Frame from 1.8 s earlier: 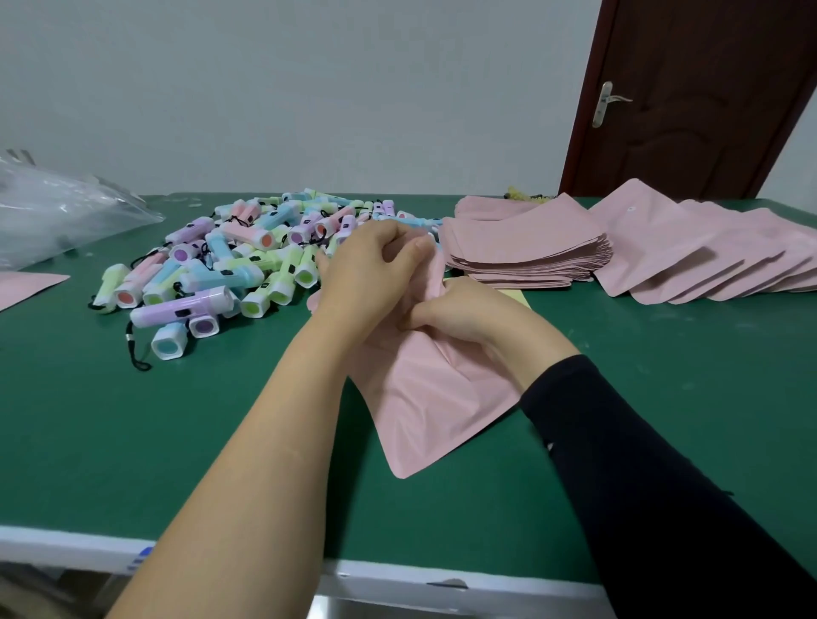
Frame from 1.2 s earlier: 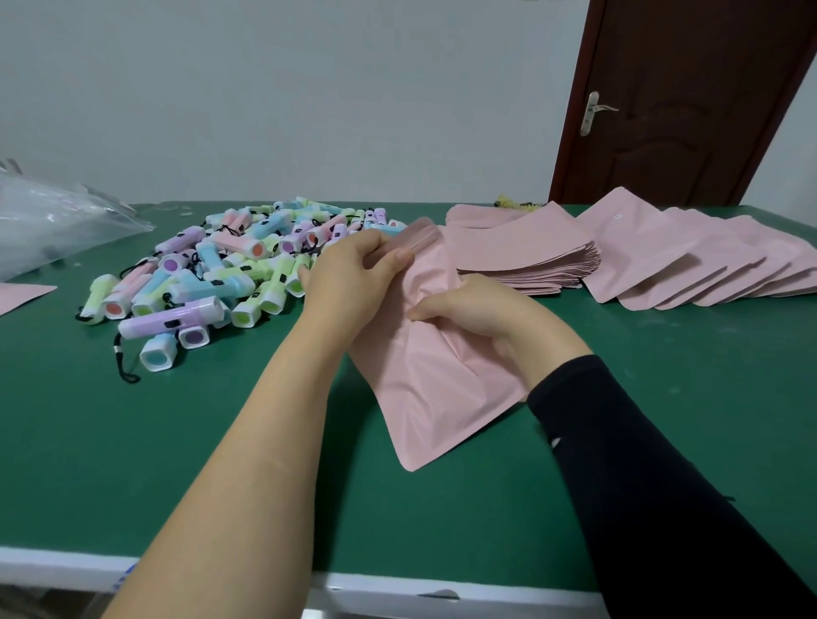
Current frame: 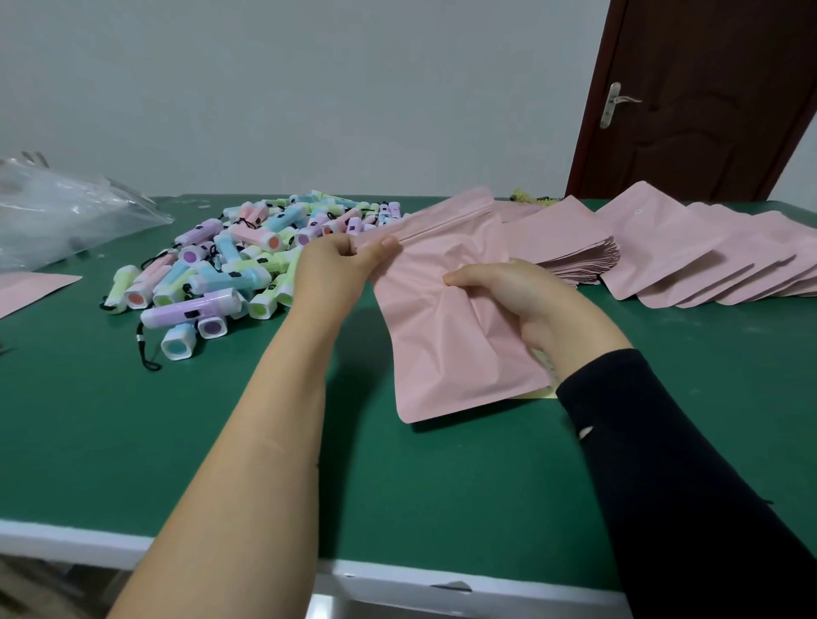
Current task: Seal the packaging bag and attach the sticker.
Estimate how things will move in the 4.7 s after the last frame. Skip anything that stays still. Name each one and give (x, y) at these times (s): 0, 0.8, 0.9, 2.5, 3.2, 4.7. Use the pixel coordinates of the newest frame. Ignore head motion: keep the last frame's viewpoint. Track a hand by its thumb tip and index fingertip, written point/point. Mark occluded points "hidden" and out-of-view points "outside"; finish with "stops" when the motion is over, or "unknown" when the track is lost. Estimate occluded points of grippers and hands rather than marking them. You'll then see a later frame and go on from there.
filled pink zip bag: (444, 310) (428, 312) (424, 311) (380, 248) (383, 305) (361, 310)
left hand: (394, 235)/(351, 264) (394, 228)/(385, 239) (389, 227)/(388, 242) (334, 223)/(360, 218) (342, 245)/(331, 218) (479, 332)/(474, 307)
right hand: (442, 282)/(446, 279) (471, 222)/(476, 238) (473, 221)/(476, 244) (437, 264)/(436, 247) (424, 317)/(412, 282) (523, 323)/(527, 314)

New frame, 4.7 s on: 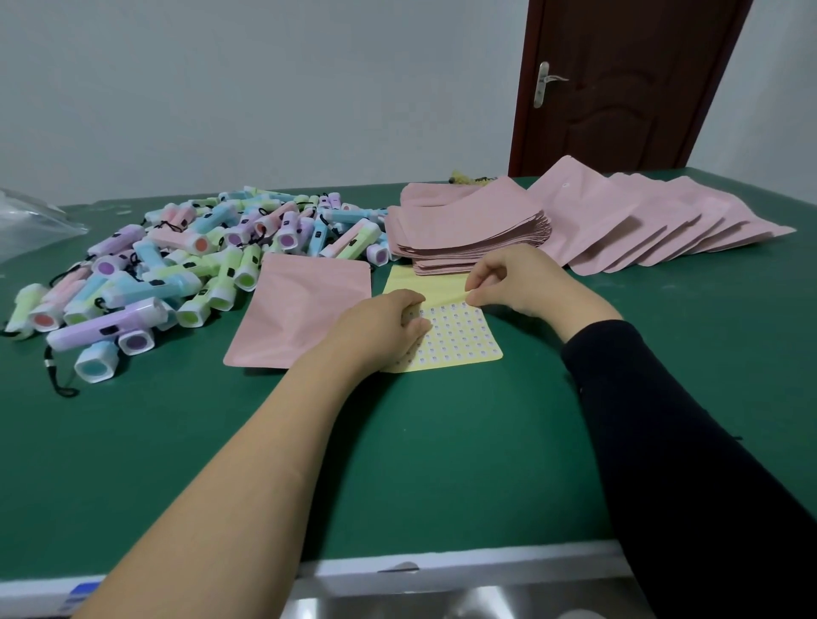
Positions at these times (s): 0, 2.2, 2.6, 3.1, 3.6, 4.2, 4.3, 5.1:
filled pink zip bag: (301, 306) (297, 224) (358, 257) (369, 265) (375, 256) (378, 246) (351, 240) (349, 260)
small round white sticker: (470, 296) (417, 225) (419, 211) (405, 239) (404, 231) (407, 216) (375, 205) (340, 216)
left hand: (423, 315)/(417, 292) (309, 235)/(336, 254) (281, 214)/(292, 237) (296, 214)/(306, 237) (302, 206)/(313, 226) (300, 211)/(313, 238) (284, 233)/(298, 243) (319, 239)/(325, 245)
right hand: (465, 302)/(467, 293) (415, 230)/(413, 224) (413, 222)/(412, 211) (409, 236)/(400, 239) (406, 233)/(405, 227) (421, 209)/(445, 195) (407, 223)/(399, 228) (391, 276)/(389, 264)

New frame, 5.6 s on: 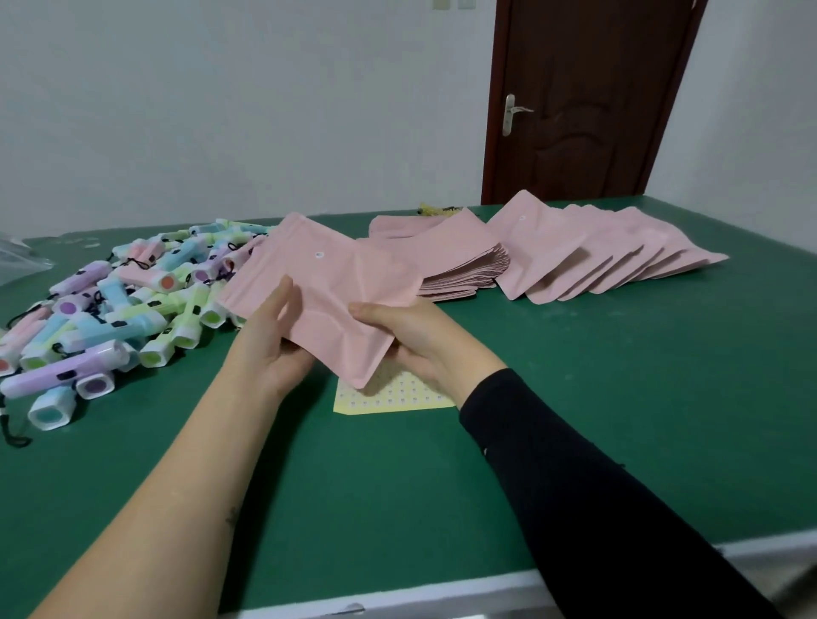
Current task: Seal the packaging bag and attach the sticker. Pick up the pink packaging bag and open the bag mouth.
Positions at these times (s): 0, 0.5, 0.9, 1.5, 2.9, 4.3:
filled pink zip bag: (327, 294) (544, 202) (523, 198) (509, 223) (498, 245) (506, 242)
small round white sticker: (319, 254) (549, 164) hidden hidden (504, 220) (517, 228)
left hand: (298, 276)/(317, 283) (392, 329)/(392, 312) (403, 351)/(413, 343) (399, 351)/(413, 348) (400, 352)/(411, 350) (525, 283)/(508, 260)
right hand: (348, 309)/(351, 294) (540, 230)/(549, 220) (541, 235)/(544, 208) (490, 246)/(494, 244) (507, 265)/(510, 261) (581, 255)/(579, 276)

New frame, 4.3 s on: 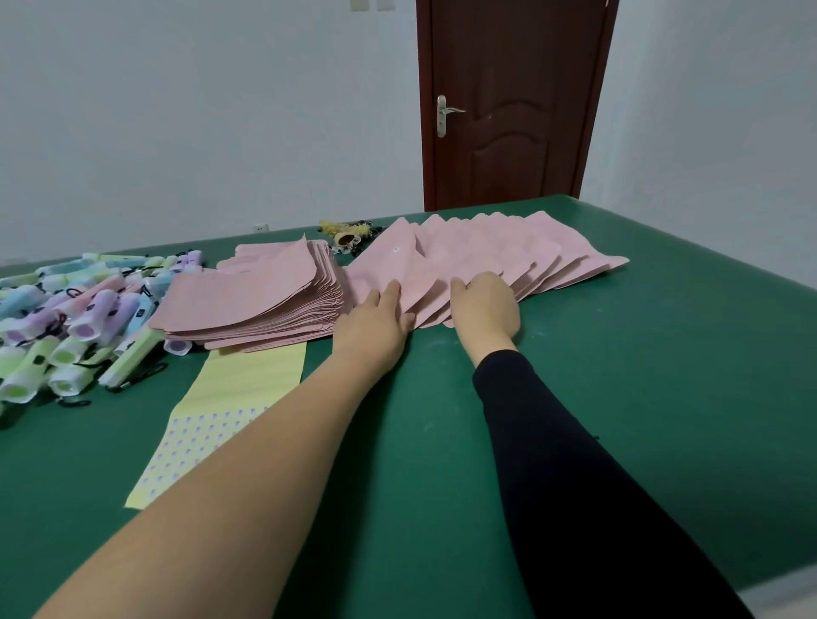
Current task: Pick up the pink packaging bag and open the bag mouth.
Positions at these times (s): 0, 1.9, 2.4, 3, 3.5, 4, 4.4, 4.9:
filled pink zip bag: (389, 265) (390, 268) (382, 260) (349, 284) stops
empty pink zip bag: (240, 288) (240, 288) (240, 288) (231, 290) (257, 279) (197, 238) (149, 298) (149, 301)
left hand: (409, 309)/(395, 284) (459, 305)/(406, 241) (448, 299)/(406, 242) (208, 413)/(222, 398) (200, 410)/(221, 404) (195, 395)/(206, 368) (78, 355)/(82, 330) (153, 372)/(128, 374)
right hand: (465, 276)/(467, 297) (505, 284)/(498, 274) (535, 275)/(539, 263) (279, 319)/(253, 292) (288, 319)/(276, 318) (232, 241)/(233, 244) (185, 277)/(173, 275) (131, 328)/(125, 346)

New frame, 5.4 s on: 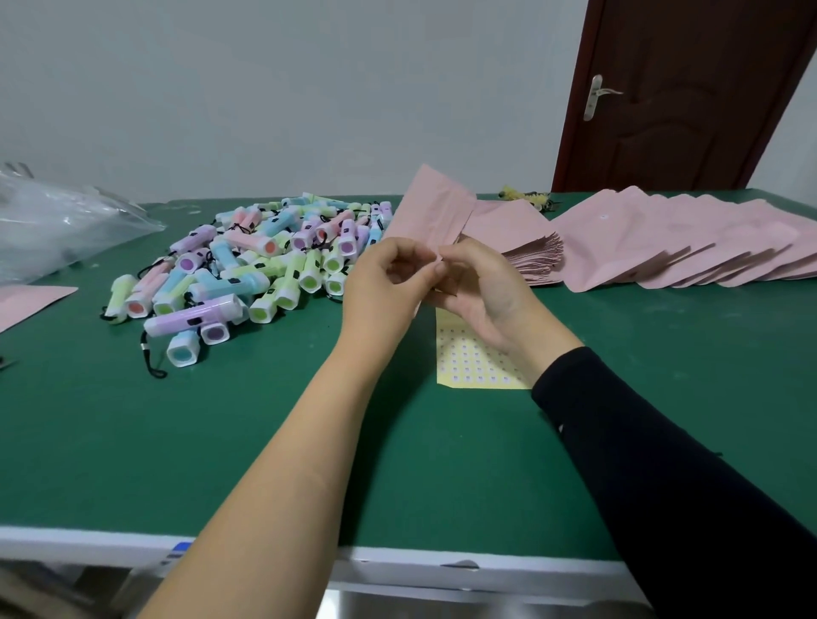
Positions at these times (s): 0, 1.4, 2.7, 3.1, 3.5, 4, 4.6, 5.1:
empty pink zip bag: (430, 217) (435, 182) (386, 212) (385, 187) (406, 209) (414, 201) (414, 226) (411, 226)
left hand: (439, 265)/(433, 258) (414, 266)/(435, 256) (307, 247)/(324, 246) (391, 234)/(408, 224) (413, 260)/(428, 237) (419, 269)/(428, 235) (409, 281)/(404, 220) (384, 287)/(382, 202)
right hand: (434, 257)/(435, 264) (431, 250)/(404, 203) (557, 206)/(548, 203) (400, 232)/(390, 228) (437, 258)/(421, 269) (435, 260)/(418, 256) (434, 263)/(411, 211) (451, 271)/(438, 214)

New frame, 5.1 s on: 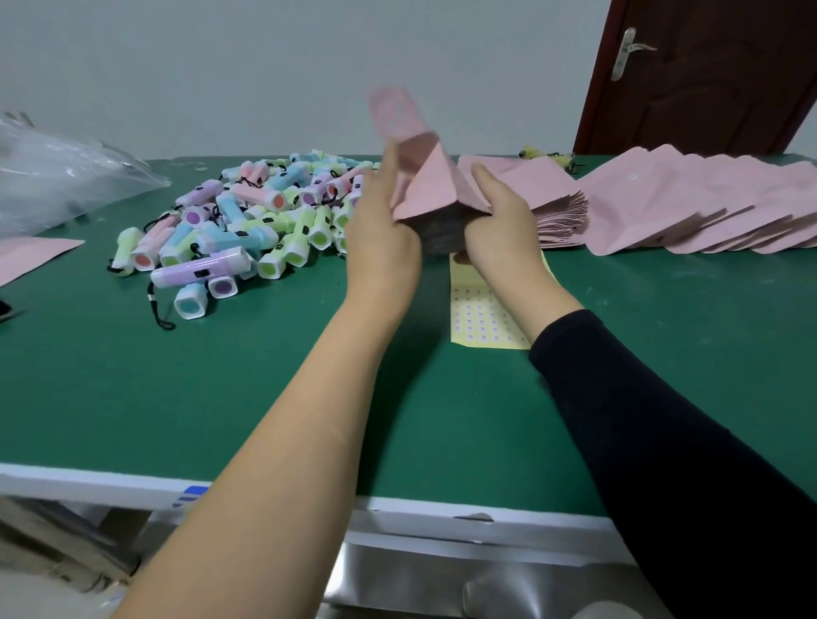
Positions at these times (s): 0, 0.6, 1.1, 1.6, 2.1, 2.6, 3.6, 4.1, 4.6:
empty pink zip bag: (428, 176) (408, 191) (400, 176) (402, 198) (386, 207) (381, 173) (429, 192) (405, 204) (294, 182)
left hand: (398, 241)/(398, 148) (376, 227)/(367, 160) (389, 207)/(365, 137) (333, 166)/(295, 156) (293, 193)/(298, 208) (365, 148)/(434, 194) (410, 172)/(477, 211) (400, 182)/(435, 182) (243, 159)/(321, 167)
right hand: (470, 226)/(458, 164) (445, 198)/(470, 184) (421, 227)/(397, 226) (460, 181)/(450, 177) (464, 189)/(441, 185) (378, 239)/(375, 209) (359, 236)/(380, 180) (363, 253)/(398, 292) (422, 262)/(419, 244)

